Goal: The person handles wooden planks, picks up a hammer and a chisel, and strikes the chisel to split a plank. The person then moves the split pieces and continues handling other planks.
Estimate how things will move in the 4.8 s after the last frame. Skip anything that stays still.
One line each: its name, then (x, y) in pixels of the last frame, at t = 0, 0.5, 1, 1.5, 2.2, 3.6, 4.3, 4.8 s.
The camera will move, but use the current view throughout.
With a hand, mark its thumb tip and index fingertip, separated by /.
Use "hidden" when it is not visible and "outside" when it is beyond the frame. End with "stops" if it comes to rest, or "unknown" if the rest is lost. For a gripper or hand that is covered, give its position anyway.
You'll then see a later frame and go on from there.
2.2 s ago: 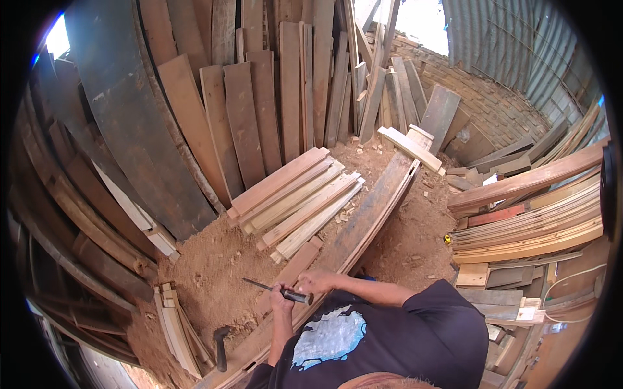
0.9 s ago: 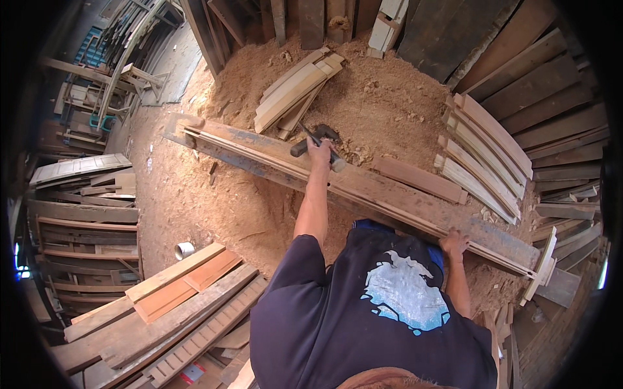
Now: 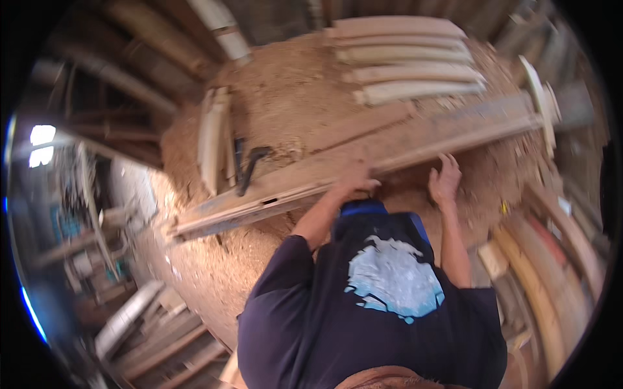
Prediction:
wide chisel with wooden handle: hidden (435, 202) (435, 202) (425, 201) (412, 216) (417, 220) (448, 224) (408, 221)
left hand: (377, 184)/(372, 157) (366, 168)/(362, 155) (355, 168)/(352, 155) (348, 167)/(344, 154) (363, 167)/(362, 149) (367, 170)/(369, 157) (368, 171)/(370, 154) (389, 219)/(394, 191)
right hand: (435, 170)/(442, 153) (427, 234)/(427, 233) (411, 205)/(418, 203) (407, 193)/(408, 196) (395, 206)/(397, 209) (405, 211)/(406, 214) (435, 222)/(438, 224) (417, 234)/(420, 227)

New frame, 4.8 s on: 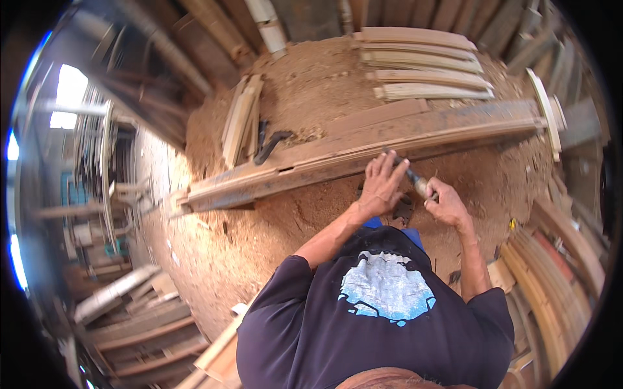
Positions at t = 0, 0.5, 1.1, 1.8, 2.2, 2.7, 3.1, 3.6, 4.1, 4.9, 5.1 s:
wide chisel with wooden handle: (416, 180) (317, 230) (287, 230) (231, 229) (191, 226) (178, 214) (179, 212) (178, 211) (180, 213) (185, 207) (195, 205)
hatchet-style hammer with dark handle: (271, 146) (271, 146) (271, 146) (275, 150) (282, 146) (222, 155) (212, 173) (237, 215) (226, 213) (148, 177) (153, 195)
left hand: (399, 195)/(402, 161) (322, 231)/(324, 220) (290, 233)/(289, 224) (237, 226)/(238, 229) (196, 221)/(196, 223) (183, 208)/(184, 212) (185, 207)/(184, 210) (184, 207)/(183, 209) (186, 209)/(184, 210) (189, 205)/(188, 207) (200, 203)/(198, 206)
right hand: (427, 205)/(430, 197) (329, 169)/(329, 153) (298, 177)/(297, 165) (274, 155)/(287, 154) (286, 154)/(290, 154) (227, 166)/(232, 162) (216, 183)/(223, 176) (247, 221)/(253, 214) (234, 225)/(244, 220) (154, 191)/(155, 184) (153, 205)/(157, 198)

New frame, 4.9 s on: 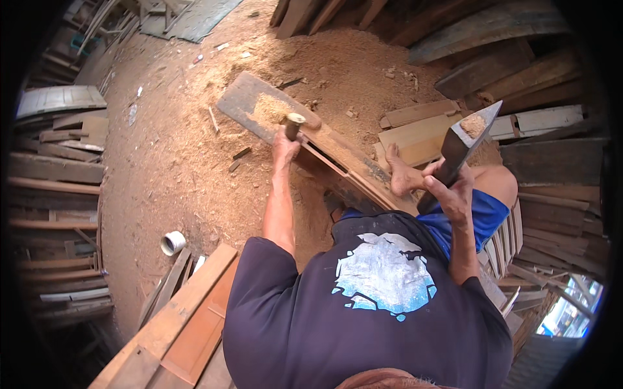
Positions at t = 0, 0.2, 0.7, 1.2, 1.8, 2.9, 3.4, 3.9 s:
wide chisel with wooden handle: (292, 129) (306, 142) (301, 138) (297, 131) (312, 125) (322, 145) (319, 152) (320, 147)
hatchet-style hammer with dark handle: (454, 160) (381, 153) (399, 152) (418, 162) (494, 141) (377, 130) (371, 135) (378, 131)
left hand: (300, 134)/(289, 129) (315, 147)/(302, 143) (312, 142)/(299, 138) (319, 121)/(309, 122) (328, 116)/(318, 114) (335, 128)/(330, 117) (333, 140)/(330, 129) (336, 141)/(329, 134)
right hand: (427, 181)/(432, 171) (368, 163)/(373, 151) (379, 162)/(379, 152) (394, 183)/(396, 180) (449, 147)/(454, 144) (378, 132)/(374, 118) (373, 142)/(370, 131) (369, 140)/(371, 135)

